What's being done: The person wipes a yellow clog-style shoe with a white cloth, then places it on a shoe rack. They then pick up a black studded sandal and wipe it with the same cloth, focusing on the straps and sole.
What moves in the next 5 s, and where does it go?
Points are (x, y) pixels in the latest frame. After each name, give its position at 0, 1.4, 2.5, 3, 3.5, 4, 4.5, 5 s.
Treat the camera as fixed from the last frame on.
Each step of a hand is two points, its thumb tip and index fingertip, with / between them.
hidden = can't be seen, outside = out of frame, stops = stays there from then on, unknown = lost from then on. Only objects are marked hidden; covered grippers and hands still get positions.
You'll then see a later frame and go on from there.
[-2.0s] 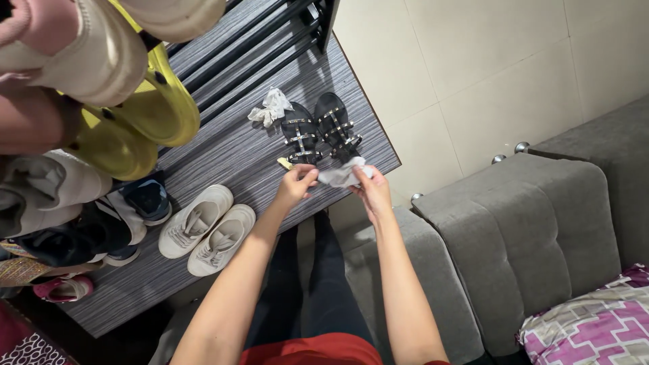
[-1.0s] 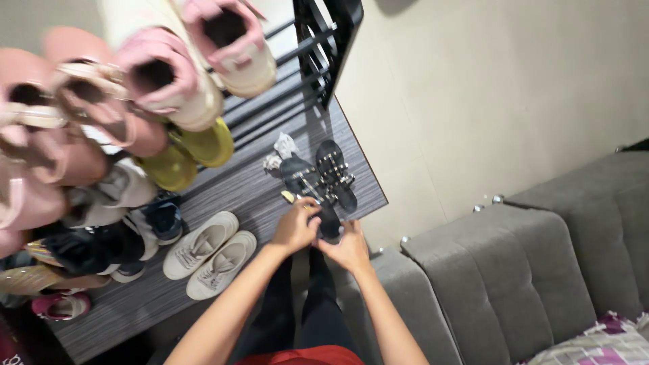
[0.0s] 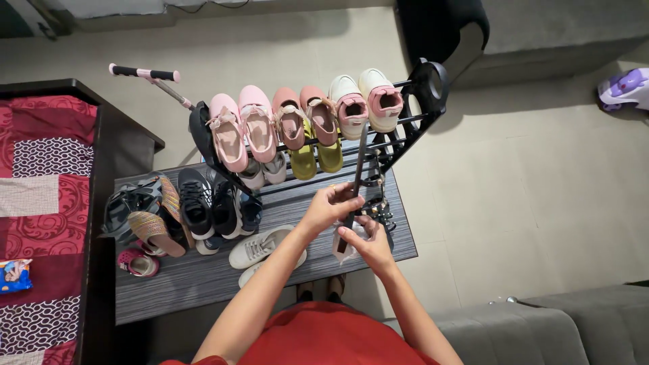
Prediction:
black studded sandal: (356, 188) (327, 126) (349, 120) (333, 121) (354, 128) (342, 113) (328, 103) (346, 104)
white wiping cloth: (345, 246) (345, 176) (367, 129) (354, 195) (373, 139) (371, 157) (387, 207) (342, 162)
left hand: (359, 202)/(361, 190) (319, 141)/(342, 142) (348, 152)/(363, 151) (328, 135)/(348, 132) (349, 153)/(363, 148) (342, 136)/(356, 131) (320, 112)/(346, 109) (336, 135)/(356, 133)
right hand: (342, 231)/(344, 222) (327, 207)/(332, 179) (333, 174)/(361, 132) (326, 253)/(348, 192) (336, 179)/(364, 134) (348, 194)/(360, 156) (418, 215)/(404, 196) (376, 147)/(379, 133)

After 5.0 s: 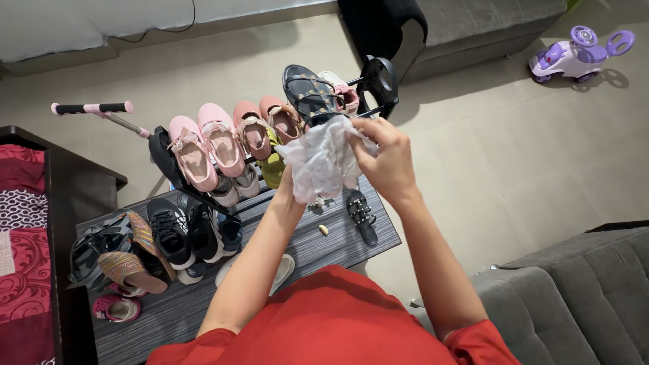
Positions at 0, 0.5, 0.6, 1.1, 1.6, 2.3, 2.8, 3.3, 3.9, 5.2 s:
black studded sandal: (316, 105) (307, 112) (307, 111) (315, 110) (319, 120) (314, 117) (284, 108) (280, 110) (305, 127) (287, 130)
white wiping cloth: (322, 157) (336, 151) (327, 155) (307, 160) (329, 139) (325, 116) (314, 185) (335, 162) (325, 135) (326, 152)
left hand: (312, 135)/(331, 130) (303, 139)/(326, 134) (317, 148)/(331, 136) (307, 148)/(322, 134) (311, 143)/(328, 135) (314, 146)/(323, 144) (277, 125)/(295, 118) (273, 130)/(297, 117) (294, 133)/(297, 128) (300, 146)/(303, 136)
right hand: (351, 137)/(351, 124) (358, 119)/(366, 116) (347, 131)/(353, 125) (295, 198)/(319, 141) (302, 198)/(323, 141) (300, 160)/(324, 129) (320, 202)/(315, 188) (342, 162)/(337, 161) (338, 127)/(330, 116) (336, 140)/(333, 134)

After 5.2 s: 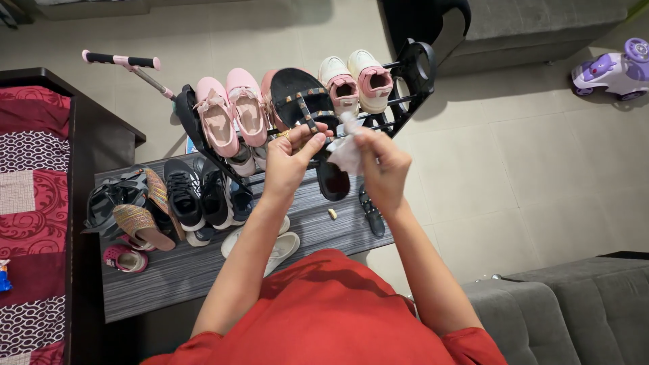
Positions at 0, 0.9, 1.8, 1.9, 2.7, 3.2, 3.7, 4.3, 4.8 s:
black studded sandal: (310, 120) (308, 115) (288, 121) (284, 120) (310, 115) (300, 116) (298, 111) (291, 114) (298, 119)
white wiping cloth: (347, 148) (345, 154) (339, 132) (329, 117) (324, 130) (330, 142) (344, 139) (315, 155) (333, 132)
left hand: (321, 138)/(326, 128) (301, 130)/(312, 126) (305, 128)/(308, 107) (298, 118)/(324, 120) (269, 98)/(322, 91) (255, 95)/(313, 88) (299, 126)/(306, 121) (300, 152)/(305, 122) (303, 142)/(303, 129)
right hand: (360, 139)/(357, 132) (354, 143)/(349, 134) (348, 137)/(348, 127) (344, 130)/(340, 113) (328, 164)/(317, 136) (350, 169)/(334, 150) (361, 151)/(351, 134) (334, 161)/(321, 152) (352, 147)/(340, 124)

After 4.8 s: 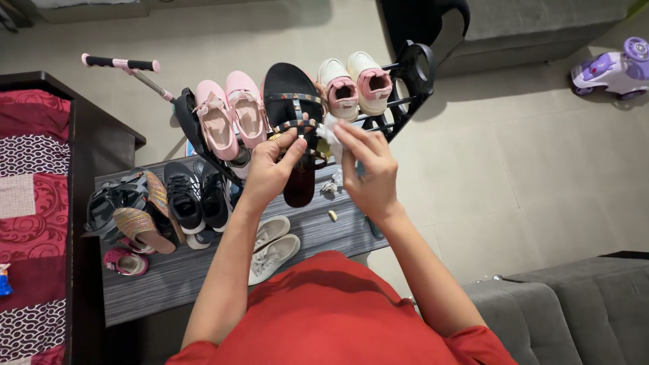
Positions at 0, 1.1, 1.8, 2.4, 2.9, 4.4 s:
black studded sandal: (296, 122) (284, 120) (352, 122) (306, 124) (317, 130) (313, 157)
white wiping cloth: (331, 135) (339, 155) (298, 152) (357, 151) (327, 126) (345, 124)
left hand: (301, 145)/(301, 132) (287, 141)/(293, 122) (323, 174)/(325, 165) (311, 161)/(312, 154) (319, 172)/(318, 164) (289, 141)/(328, 153)
right hand: (350, 150)/(337, 127) (353, 152)/(343, 143) (308, 148)/(297, 139) (368, 153)/(365, 145) (331, 130)/(330, 127) (343, 119)/(338, 127)

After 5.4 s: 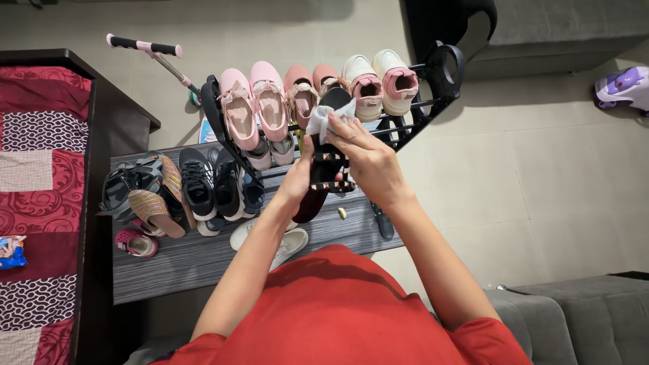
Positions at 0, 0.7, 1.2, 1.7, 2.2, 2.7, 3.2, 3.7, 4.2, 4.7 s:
black studded sandal: (328, 159) (330, 160) (323, 160) (331, 166) (316, 152) (326, 160) (317, 168) (315, 173) (302, 157) (303, 132)
white wiping cloth: (329, 119) (355, 120) (354, 120) (368, 94) (382, 105) (345, 108) (323, 135) (347, 151) (389, 109) (318, 167)
left hand: (305, 139)/(335, 160) (308, 141)/(336, 157) (301, 140)/(337, 160) (311, 147)/(337, 176) (288, 129)/(333, 144) (306, 134)/(342, 163) (302, 135)/(340, 160) (304, 141)/(330, 168) (279, 134)/(319, 156) (273, 118)/(317, 127)
right hand: (351, 150)/(329, 131) (362, 130)/(355, 117) (360, 128)/(350, 116) (368, 102)/(363, 89) (387, 107)/(398, 96) (351, 111)/(348, 101) (344, 134)/(340, 114) (351, 156)/(346, 135) (405, 107)/(401, 101) (329, 175)/(329, 164)

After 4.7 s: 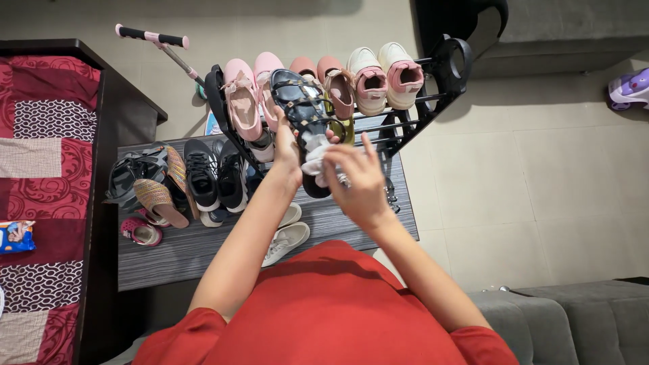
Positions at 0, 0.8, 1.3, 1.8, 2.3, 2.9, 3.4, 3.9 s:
black studded sandal: (305, 124) (316, 115) (330, 124) (327, 125) (303, 115) (295, 99) (292, 103) (314, 120)
white wiping cloth: (318, 157) (324, 151) (326, 103) (334, 123) (322, 151) (341, 148) (315, 178) (381, 141)
left hand: (274, 109)/(319, 119) (286, 103)/(333, 117) (305, 111)/(331, 105) (301, 116)/(340, 117) (274, 107)/(315, 106) (258, 85)/(311, 89) (257, 94)/(309, 94) (284, 103)/(334, 123)
right hand: (329, 165)/(329, 154) (312, 193)/(323, 150) (317, 173)/(321, 109) (318, 169)/(329, 123) (320, 186)/(311, 162) (353, 143)/(351, 134) (324, 197)/(313, 190) (384, 142)/(382, 136)

